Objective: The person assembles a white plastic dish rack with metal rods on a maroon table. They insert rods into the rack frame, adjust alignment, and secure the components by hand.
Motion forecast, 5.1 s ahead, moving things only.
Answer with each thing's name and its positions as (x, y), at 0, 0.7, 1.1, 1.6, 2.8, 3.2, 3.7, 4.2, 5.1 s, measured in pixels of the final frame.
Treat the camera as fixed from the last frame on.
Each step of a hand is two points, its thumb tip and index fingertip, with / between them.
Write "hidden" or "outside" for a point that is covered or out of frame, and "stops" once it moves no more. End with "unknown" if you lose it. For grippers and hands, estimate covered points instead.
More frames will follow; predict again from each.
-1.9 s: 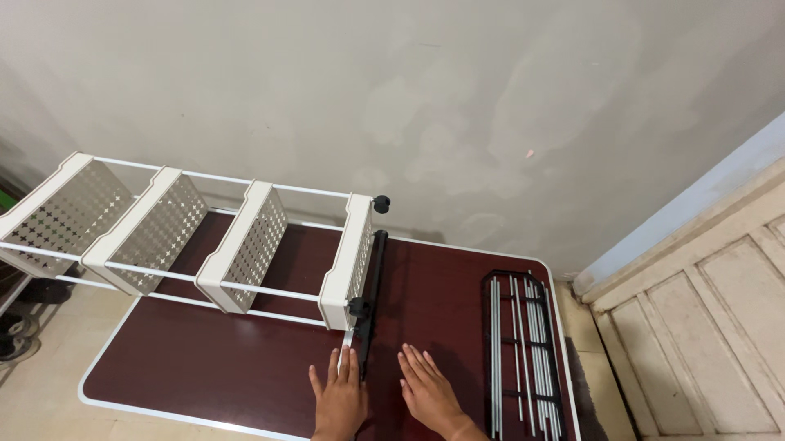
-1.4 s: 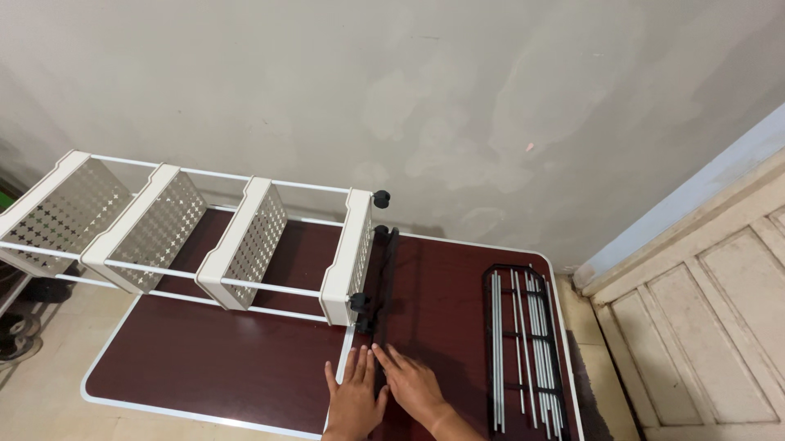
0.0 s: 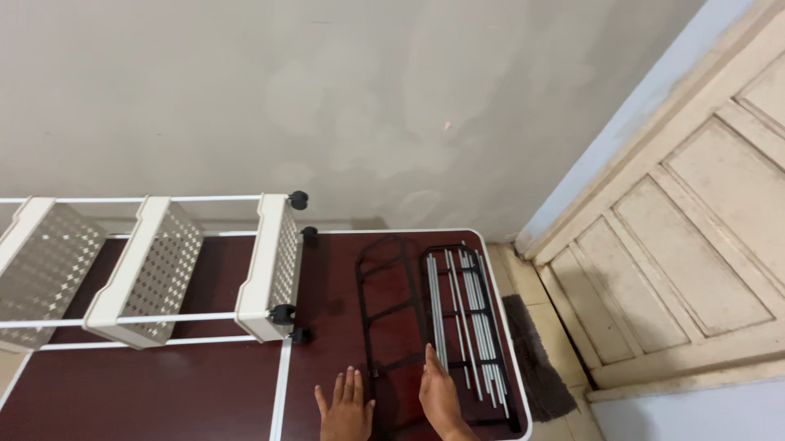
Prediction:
black plastic side frame: (396, 334) (448, 331) (462, 334) (459, 332) (470, 330) (466, 330) (464, 331) (465, 331) (475, 324)
left hand: (371, 402)/(354, 371) (416, 394)/(402, 362) (437, 398)/(426, 363) (439, 399)/(423, 361) (452, 397)/(436, 354) (448, 401)/(433, 359) (446, 397)/(426, 360) (442, 392)/(429, 360) (446, 380)/(432, 343)
right hand: (427, 369)/(431, 346) (479, 374)/(485, 348) (504, 378)/(511, 356) (500, 374)/(506, 356) (506, 375)/(512, 353) (502, 374)/(511, 355) (501, 374)/(511, 357) (497, 372)/(512, 349) (485, 365)/(494, 337)

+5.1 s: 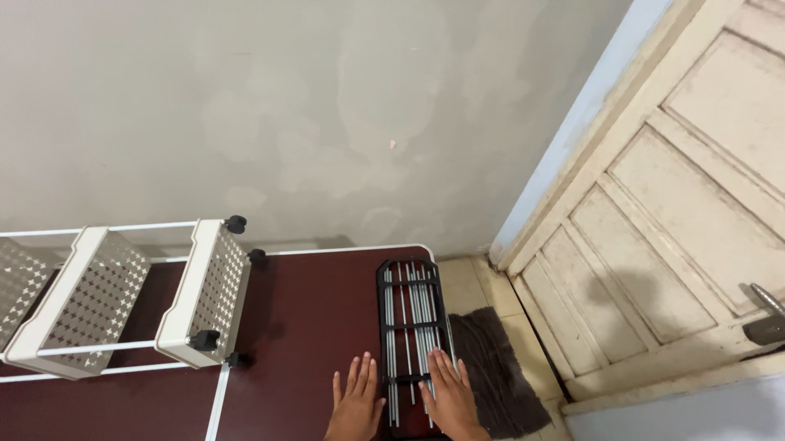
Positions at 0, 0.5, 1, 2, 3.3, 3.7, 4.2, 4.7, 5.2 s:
black caster wheel: (205, 341) (205, 341) (205, 341) (205, 341) (205, 341) (219, 336) (227, 337) (233, 339) (286, 345)
left hand: (381, 400)/(370, 362) (374, 380)/(360, 343) (349, 372)/(336, 334) (265, 374)/(248, 330) (211, 366)/(197, 323) (206, 357)/(211, 316) (203, 352)/(216, 317) stops
right hand: (423, 383)/(433, 354) (413, 368)/(424, 335) (402, 356)/(410, 323) (319, 361)/(330, 327) (216, 357)/(222, 326) (223, 352)/(225, 327) (218, 345)/(225, 333) (213, 342)/(223, 338) (257, 350)/(269, 338)

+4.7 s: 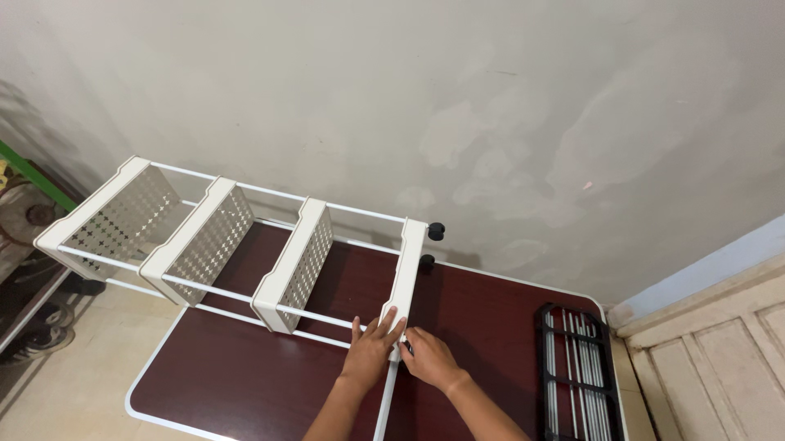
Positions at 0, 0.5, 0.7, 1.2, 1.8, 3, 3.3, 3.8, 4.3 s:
black plastic side frame: (579, 392) (579, 392) (579, 392) (579, 392) (579, 392) (579, 392) (579, 392) (580, 410) (589, 409)
bundle of metal rods on a black frame: (579, 386) (579, 386) (579, 386) (579, 386) (579, 386) (579, 386) (579, 386) (582, 404) (590, 403)
black caster wheel: (410, 345) (449, 366) (458, 376) (465, 386) (489, 434) outside stops
left hand: (387, 348)/(404, 318) (384, 349)/(400, 321) (388, 356)/(400, 322) (437, 400)/(445, 357) outside/(467, 405) outside/(511, 432) outside/(522, 440) outside/(522, 426) outside/(530, 421)
right hand: (402, 346)/(407, 344) (438, 367)/(444, 357) (450, 384)/(448, 360) (453, 391)/(458, 366) outside/(484, 417) outside/(542, 426) outside/(592, 432) outside outside

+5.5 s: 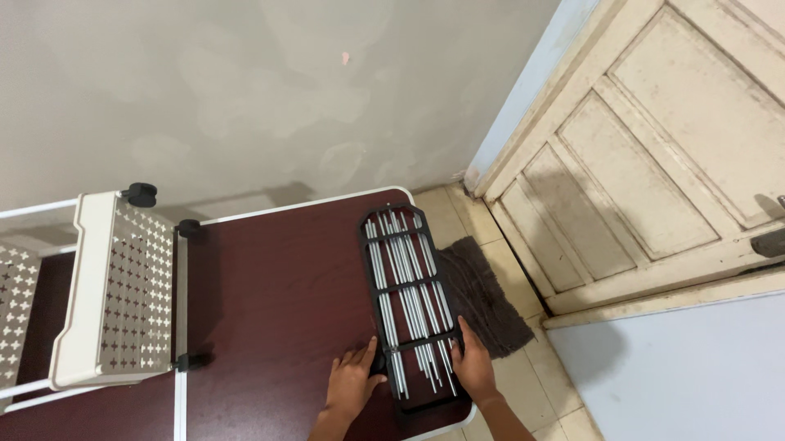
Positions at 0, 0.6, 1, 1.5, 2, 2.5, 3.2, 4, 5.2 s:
black plastic side frame: (413, 306) (413, 305) (414, 307) (410, 232) stops
bundle of metal rods on a black frame: (412, 300) (412, 299) (413, 300) (408, 229) stops
left hand: (382, 382)/(373, 337) (380, 379)/(373, 338) (383, 385)/(372, 339) (371, 363)/(359, 326) (332, 352)/(322, 314) (267, 356)/(251, 315) (178, 368)/(156, 324) (163, 338)/(129, 301) (168, 262)/(135, 228)
right hand: (455, 342)/(461, 317) (452, 346)/(461, 317) (455, 347)/(464, 316) (431, 341)/(442, 311) (399, 342)/(407, 312) (343, 347)/(349, 310) (258, 358)/(258, 318) (221, 320)/(216, 287) (186, 241)/(178, 212)

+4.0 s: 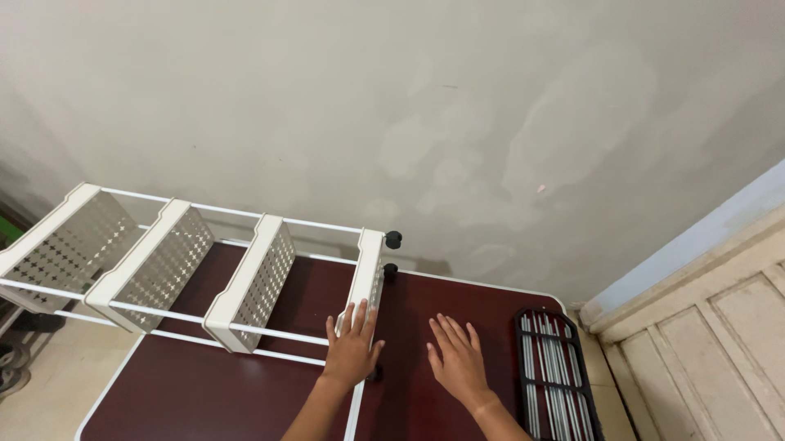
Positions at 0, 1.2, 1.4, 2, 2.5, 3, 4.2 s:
left hand: (381, 343)/(372, 308) (384, 291)/(374, 260) (386, 283)/(377, 250) (387, 267)/(382, 235) stops
right hand: (430, 346)/(433, 321) (410, 282)/(412, 261) (404, 273)/(406, 254) (392, 260)/(396, 239) (393, 252)/(392, 235) (391, 246)/(391, 240) (392, 251)/(394, 252)

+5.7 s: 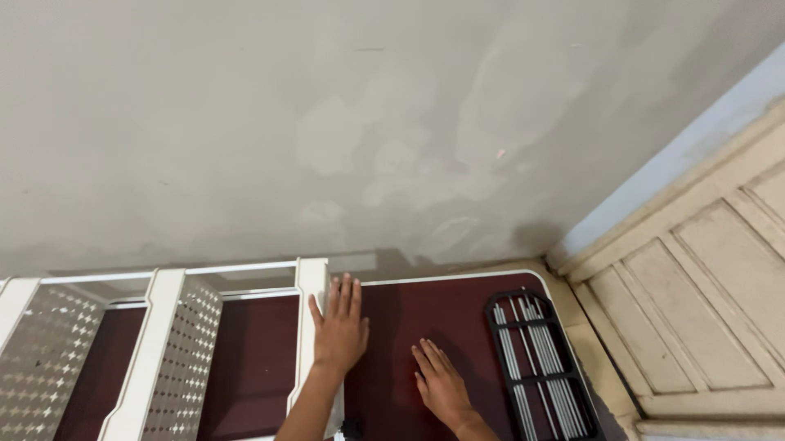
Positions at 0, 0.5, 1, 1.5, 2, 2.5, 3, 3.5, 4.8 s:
black caster wheel: (426, 370) (461, 377) (489, 385) (500, 386) stops
left hand: (364, 321)/(354, 282) (418, 376)/(414, 338) (445, 410)/(444, 370) (476, 427)/(477, 391) (489, 431)/(486, 392) outside/(483, 394) outside/(481, 386) outside/(480, 384) (490, 386)/(471, 345)
right hand: (416, 373)/(415, 348) (451, 391)/(455, 364) (477, 400)/(483, 375) (504, 397)/(515, 370) (559, 410)/(576, 387) (566, 405)/(578, 383) (564, 402)/(577, 381) (564, 398)/(579, 380) (537, 375)/(551, 345)

